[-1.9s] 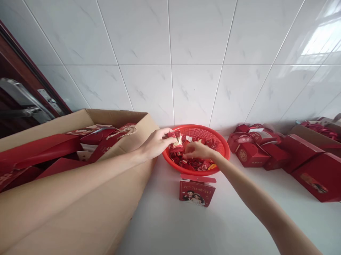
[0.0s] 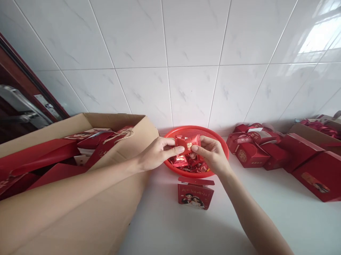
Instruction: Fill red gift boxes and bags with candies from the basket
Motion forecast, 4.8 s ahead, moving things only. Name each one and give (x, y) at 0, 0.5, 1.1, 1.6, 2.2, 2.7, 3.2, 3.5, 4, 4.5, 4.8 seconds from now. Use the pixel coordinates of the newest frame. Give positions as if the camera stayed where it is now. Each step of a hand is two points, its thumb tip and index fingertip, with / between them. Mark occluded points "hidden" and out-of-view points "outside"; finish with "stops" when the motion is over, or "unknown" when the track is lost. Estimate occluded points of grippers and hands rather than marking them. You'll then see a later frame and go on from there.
handful of red wrapped candies: (177, 156) (175, 156) (170, 151) (170, 150) (172, 152) (179, 157) (180, 157) (174, 150) (172, 148) stops
red candy packet with gold emblem: (188, 145) (190, 148) (182, 152) (189, 147) (189, 149) (193, 145) (191, 145) (186, 141) (183, 140) (183, 142) (181, 142)
left hand: (187, 148)/(184, 154) (187, 149)/(177, 162) (185, 140)/(181, 156) (187, 150)/(181, 157) (187, 153)/(180, 160) (185, 143)/(183, 156) (184, 142)/(189, 150) (179, 136)/(181, 141) (177, 136)/(179, 140) (178, 137)/(178, 144) (175, 137)/(175, 144)
right hand: (192, 148)/(191, 147) (190, 155)/(189, 153) (196, 157)/(183, 156) (189, 154)/(190, 147) (189, 157)/(189, 150) (195, 150)/(195, 150) (205, 149)/(190, 145) (202, 147)/(193, 135) (184, 169)/(174, 168) (186, 153)/(187, 153) (192, 144)/(192, 143)

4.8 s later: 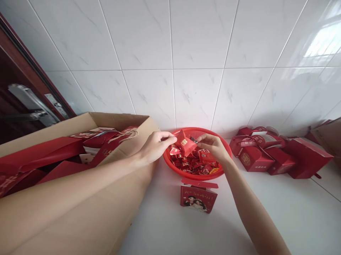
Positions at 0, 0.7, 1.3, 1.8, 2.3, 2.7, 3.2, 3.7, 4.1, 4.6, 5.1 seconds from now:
handful of red wrapped candies: (175, 149) (179, 154) (176, 154) (176, 154) (177, 156) (177, 156) (180, 157) (170, 164) (161, 210) (166, 205) (163, 205)
red candy packet with gold emblem: (185, 144) (187, 150) (187, 151) (186, 152) (186, 154) (187, 155) (194, 154) (180, 168) (172, 224) (175, 206) (171, 205)
small dark wrapped candy: (196, 141) (191, 148) (196, 146) hidden hidden hidden hidden hidden hidden hidden hidden
shiny red wrapped candies: hidden hidden hidden hidden hidden (199, 152) (209, 156) (216, 166) (221, 191) (220, 197) (204, 173)
left hand: (180, 138)/(180, 145) (185, 144)/(182, 151) (182, 144)/(180, 150) (180, 144)/(179, 151) (181, 147)/(180, 154) (181, 147)/(180, 155) (190, 147)/(187, 155) (187, 157)/(179, 163) (189, 211)/(172, 208) (189, 194)/(173, 201) (184, 195)/(170, 202)
right hand: (196, 146)/(196, 145) (196, 149)/(196, 148) (200, 141)/(197, 143) (191, 162)/(190, 159) unknown

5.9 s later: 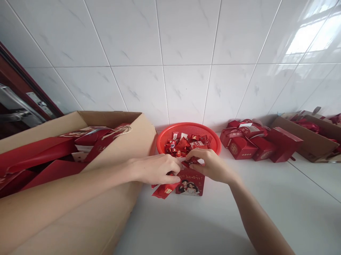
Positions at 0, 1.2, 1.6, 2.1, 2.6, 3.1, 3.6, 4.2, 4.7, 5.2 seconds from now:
handful of red wrapped candies: (157, 188) (178, 154) (180, 155) (182, 156) hidden hidden hidden hidden hidden hidden
red candy packet with gold emblem: (166, 189) (197, 149) (204, 154) (199, 156) (211, 155) (205, 158) (201, 158) (188, 167) (188, 169) hidden
left hand: (178, 177)/(163, 175) (183, 163)/(191, 149) (187, 158)/(186, 156) (190, 156)/(186, 150) (181, 168)/(190, 173) (181, 172)/(188, 169) (183, 176)/(190, 165) (183, 180)/(189, 168) (183, 179)/(185, 168) (183, 174)/(190, 164)
right hand: (192, 165)/(187, 164) (197, 155)/(198, 151) (204, 161)/(206, 153) (200, 159)/(199, 155) (209, 158)/(211, 158) (206, 163)/(206, 162) (200, 161)/(199, 160) (194, 165)/(192, 164) (192, 166)/(192, 167) (199, 159)/(198, 160)

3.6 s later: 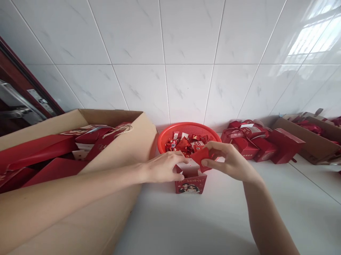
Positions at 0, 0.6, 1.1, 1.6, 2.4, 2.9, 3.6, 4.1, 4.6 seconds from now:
red gift bag with wedding couple print: (191, 180) (190, 182) (190, 182) (190, 180) (190, 169) (199, 168) (193, 170) (192, 167) (192, 166)
red candy packet with gold emblem: (202, 158) (189, 167) (189, 169) hidden hidden hidden hidden hidden hidden
left hand: (184, 176)/(191, 165) (184, 180)/(190, 168) (184, 179)/(186, 168) (184, 174)/(191, 164) (184, 148)/(186, 143) (189, 156)/(193, 145) (186, 150)/(188, 147) (185, 149)/(186, 141) (187, 145)/(178, 156)
right hand: (202, 161)/(201, 160) (195, 165)/(193, 164) (193, 166)/(193, 167) (200, 159)/(199, 160) (205, 156)/(205, 157) (211, 148)/(214, 150) (209, 147)/(205, 145) (203, 146)/(201, 148) (203, 146)/(202, 148)

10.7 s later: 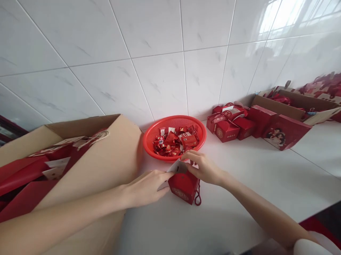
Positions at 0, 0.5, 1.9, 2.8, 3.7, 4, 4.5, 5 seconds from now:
red gift box with rope handle: (184, 182) (186, 198) (167, 186) (171, 187) (168, 195) (168, 198) (160, 201) (170, 182)
left hand: (169, 186)/(176, 185) (165, 186)/(178, 186) (157, 175)/(161, 187) (163, 189)/(157, 186) (167, 208)/(169, 170) (168, 212)/(169, 170) (158, 207)/(162, 189) (169, 198)/(167, 197)
right hand: (189, 164)/(181, 163) (188, 165)/(177, 171) (179, 175)/(166, 177) (184, 197)/(186, 185) (182, 204)/(171, 169) (182, 205)/(172, 170) (181, 145)/(176, 142) (178, 157)/(176, 154)

